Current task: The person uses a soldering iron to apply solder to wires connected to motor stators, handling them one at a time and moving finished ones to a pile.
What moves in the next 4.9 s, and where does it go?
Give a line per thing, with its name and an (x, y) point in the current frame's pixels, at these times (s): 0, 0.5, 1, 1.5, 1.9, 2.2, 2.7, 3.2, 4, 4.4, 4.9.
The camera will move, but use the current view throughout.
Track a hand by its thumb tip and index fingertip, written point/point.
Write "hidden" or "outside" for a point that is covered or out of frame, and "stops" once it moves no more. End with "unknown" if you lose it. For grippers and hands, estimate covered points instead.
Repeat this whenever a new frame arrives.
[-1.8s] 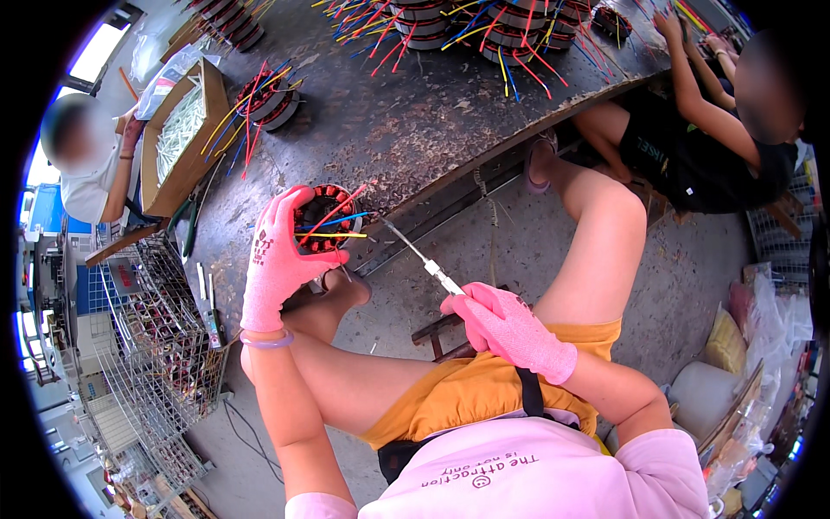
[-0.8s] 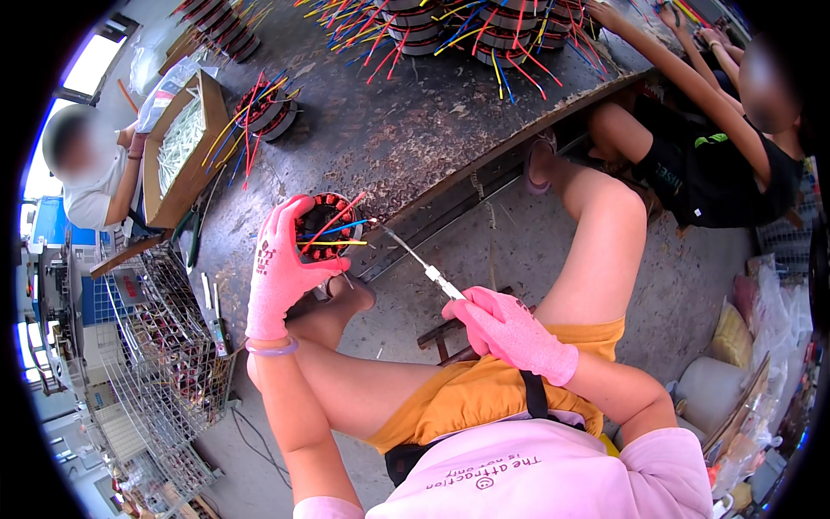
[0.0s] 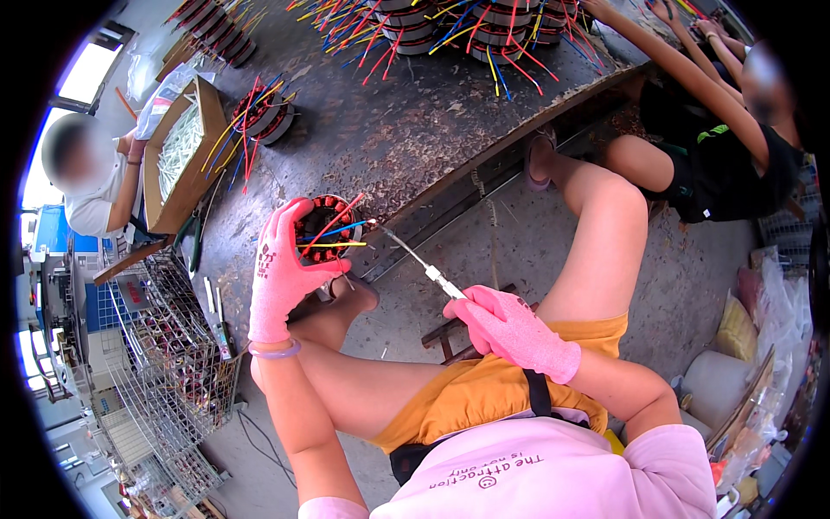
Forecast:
motor stator with colored wires: (328, 230) (328, 229) (327, 230) (196, 139) (233, 92) (238, 100) stops
soldering torch with thin metal nozzle: (434, 274) (434, 273) (445, 268) (470, 239) (478, 224) (474, 225) (512, 224) (595, 205) (636, 183) (634, 180) (643, 183)
tall stack of wired stators: (502, 29) (502, 29) (502, 29) (502, 29) (502, 29) (502, 29) (502, 29) (502, 29) outside outside (499, 2)
left hand: (332, 264)/(308, 203) (333, 264)/(308, 203) (341, 267)/(309, 206) (234, 156)/(201, 130) (258, 107)/(229, 94) (256, 113)/(232, 100) (243, 123)/(210, 94) (481, 105)/(439, 58) (500, 52)/(476, 45) (487, 53)/(438, 40) (487, 64)/(460, 50)
right hand: (458, 303)/(451, 317) (458, 302)/(452, 316) (473, 298)/(466, 317) (499, 277)/(482, 290) (503, 259)/(489, 276) (500, 258)/(486, 276) (539, 271)/(513, 281) (617, 260)/(580, 268) (655, 236)/(617, 237) (653, 235)/(616, 235) (662, 235)/(623, 232)

